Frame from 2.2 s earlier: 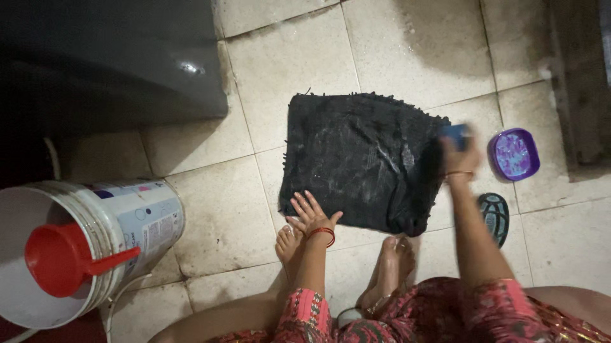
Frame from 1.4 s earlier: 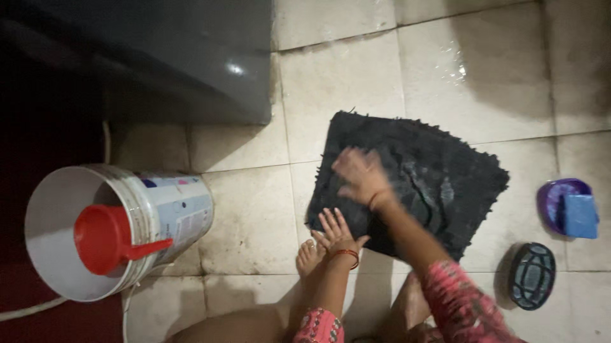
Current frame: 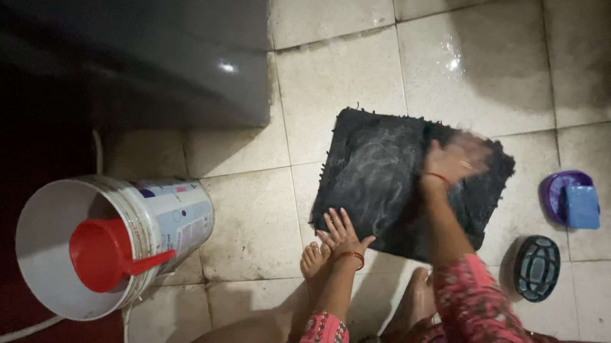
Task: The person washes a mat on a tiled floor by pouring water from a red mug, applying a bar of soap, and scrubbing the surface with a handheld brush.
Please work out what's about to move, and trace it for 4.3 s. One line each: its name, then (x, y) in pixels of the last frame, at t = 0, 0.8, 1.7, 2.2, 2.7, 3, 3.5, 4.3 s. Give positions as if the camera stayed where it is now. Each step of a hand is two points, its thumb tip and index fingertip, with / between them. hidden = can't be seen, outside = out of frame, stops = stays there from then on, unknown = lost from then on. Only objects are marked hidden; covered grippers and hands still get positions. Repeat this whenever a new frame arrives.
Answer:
dark gray fringed mat: (409, 181) (418, 196) (485, 245) (461, 297) (396, 276) (452, 255) (439, 205) (425, 178)
left hand: (374, 238)/(339, 209) (350, 225)/(330, 203) (337, 136)/(323, 119) (316, 214)/(323, 207) (286, 234)/(281, 220) (324, 188)/(318, 181) (344, 241)/(337, 229) (397, 210)/(391, 182)
right hand: (429, 142)/(467, 130) (429, 242)/(453, 223) outside outside (547, 290)/(539, 275) outside (523, 259)/(528, 251) (422, 156)/(443, 133)

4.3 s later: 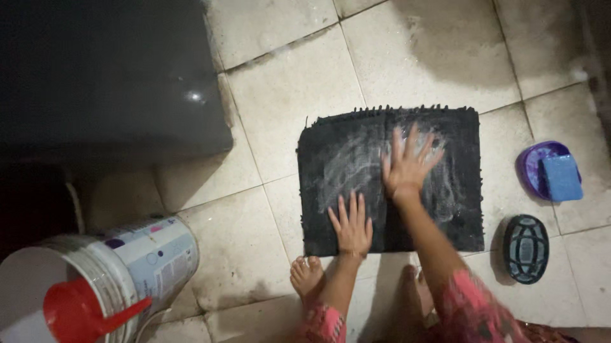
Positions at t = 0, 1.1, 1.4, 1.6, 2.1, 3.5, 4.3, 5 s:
dark gray fringed mat: (390, 183) (391, 181) (393, 177) (400, 185) (400, 183) (395, 186) (394, 183) (402, 180)
left hand: (370, 218)/(359, 193) (343, 175)/(333, 153) (344, 190)/(328, 169) (332, 142)/(315, 120) (311, 163)/(303, 148) (361, 219)/(346, 196) (361, 219)/(346, 196) (367, 223)/(351, 200)
right hand: (383, 162)/(398, 136) (369, 208)/(371, 185) (354, 153)/(361, 128) (357, 224)/(362, 198) (323, 155)/(329, 129) (439, 161)/(459, 129) (405, 132)/(429, 107) (333, 143)/(353, 117)

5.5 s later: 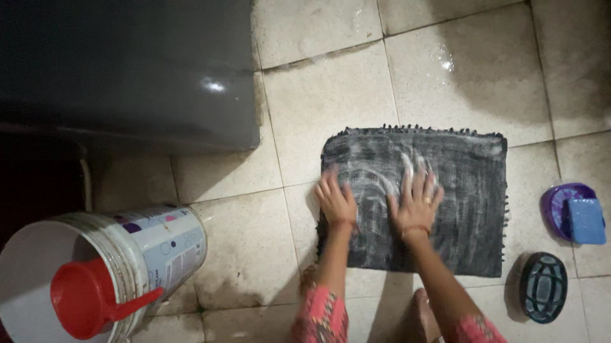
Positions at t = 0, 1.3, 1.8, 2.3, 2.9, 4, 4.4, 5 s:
left hand: (346, 184)/(335, 170) (323, 146)/(312, 133) (356, 172)/(342, 142) (358, 153)/(347, 128) (348, 192)/(331, 171) (373, 223)/(364, 200) (375, 242)/(364, 213) (373, 245)/(361, 216)
right hand: (387, 193)/(407, 168) (388, 203)/(405, 180) (387, 204)/(404, 181) (386, 204)/(404, 181) (388, 205)/(405, 181) (397, 200)/(408, 176) (386, 249)/(393, 226) (391, 219)/(407, 195)

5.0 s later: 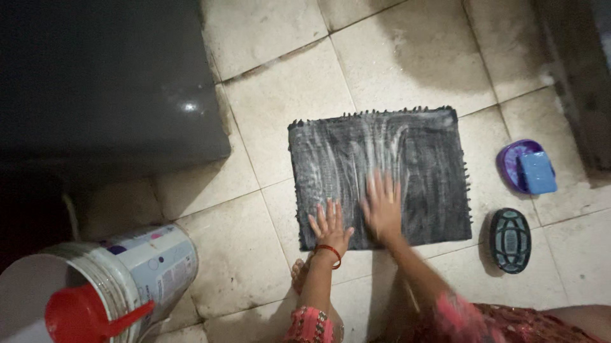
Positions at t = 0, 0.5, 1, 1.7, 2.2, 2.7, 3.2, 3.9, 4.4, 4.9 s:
dark gray fringed mat: (380, 179) (379, 181) (378, 179) (378, 181) (379, 175) (380, 179) (376, 179) (380, 178) (345, 211) (360, 234)
left hand: (352, 229)/(336, 203) (351, 231)/(334, 204) (351, 227)/(335, 202) (352, 228)/(335, 202) (352, 228)/(336, 202) (352, 228)/(336, 202) (348, 226)/(335, 202) (394, 238)/(385, 230) (369, 232)/(364, 229) (321, 220)/(310, 208)
right hand: (361, 200)/(372, 175) (357, 150)/(370, 121) (377, 207)/(390, 180) (407, 220)/(430, 197) (372, 139)/(393, 117) (414, 151)/(438, 126) (387, 195)/(391, 167) (429, 208)/(437, 208) (417, 235)/(401, 231) (485, 198)/(487, 186)

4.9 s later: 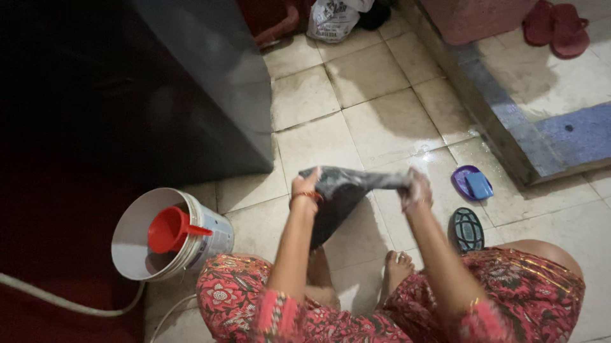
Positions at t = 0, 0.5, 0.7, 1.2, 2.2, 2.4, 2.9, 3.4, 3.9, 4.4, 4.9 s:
dark gray fringed mat: (342, 192) (366, 143) (362, 175) (356, 192) (360, 193) (360, 193) (363, 195) (364, 194) (365, 191) (364, 196) (365, 196)
oval black and teal scrub brush: (468, 231) (468, 231) (468, 231) (454, 226) (403, 215) (369, 227) (371, 214) (364, 220) (344, 220) (346, 223) (353, 206)
left hand: (319, 168)/(314, 173) (319, 145)/(317, 144) (332, 198)/(322, 196) (327, 240)/(321, 223) (318, 233)/(330, 211) (322, 231)/(332, 208) (326, 241)/(332, 206) (329, 243)/(335, 205) (331, 251)/(335, 210) (330, 246)/(333, 208) (329, 251)/(333, 211)
right hand: (407, 171)/(408, 168) (416, 141)/(427, 124) (406, 205)/(409, 190) (436, 238)/(472, 221) (387, 227)/(395, 205) (357, 239)/(361, 216) (360, 222)/(366, 206) (361, 221)/(367, 205) (354, 223)/(357, 207) (349, 228)/(349, 211) (353, 210)/(354, 195)

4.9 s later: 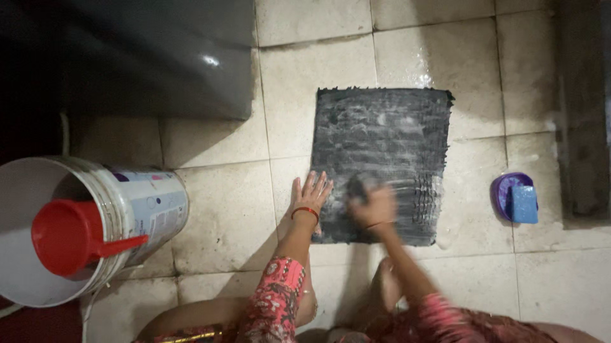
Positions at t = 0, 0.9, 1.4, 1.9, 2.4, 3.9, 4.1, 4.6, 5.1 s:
dark gray fringed mat: (380, 166) (376, 182) (378, 188) (379, 188) (380, 186) (379, 184) stops
oval black and teal scrub brush: (365, 195) (408, 207) (350, 211) (356, 206) (341, 203) (354, 194) (443, 168) (457, 173) (465, 189)
left hand: (314, 227)/(331, 177) (330, 250)/(331, 197) (319, 201)/(322, 171) (322, 231)/(322, 174) (319, 217)/(321, 172) (322, 233)/(321, 173) stops
right hand: (363, 197)/(369, 175) (392, 210)/(411, 187) (345, 216)/(358, 189) (350, 211)/(357, 184) (352, 202)/(356, 176) (364, 196)/(371, 170) (416, 177)/(430, 154) (427, 179)/(445, 158) (434, 189)/(453, 176)

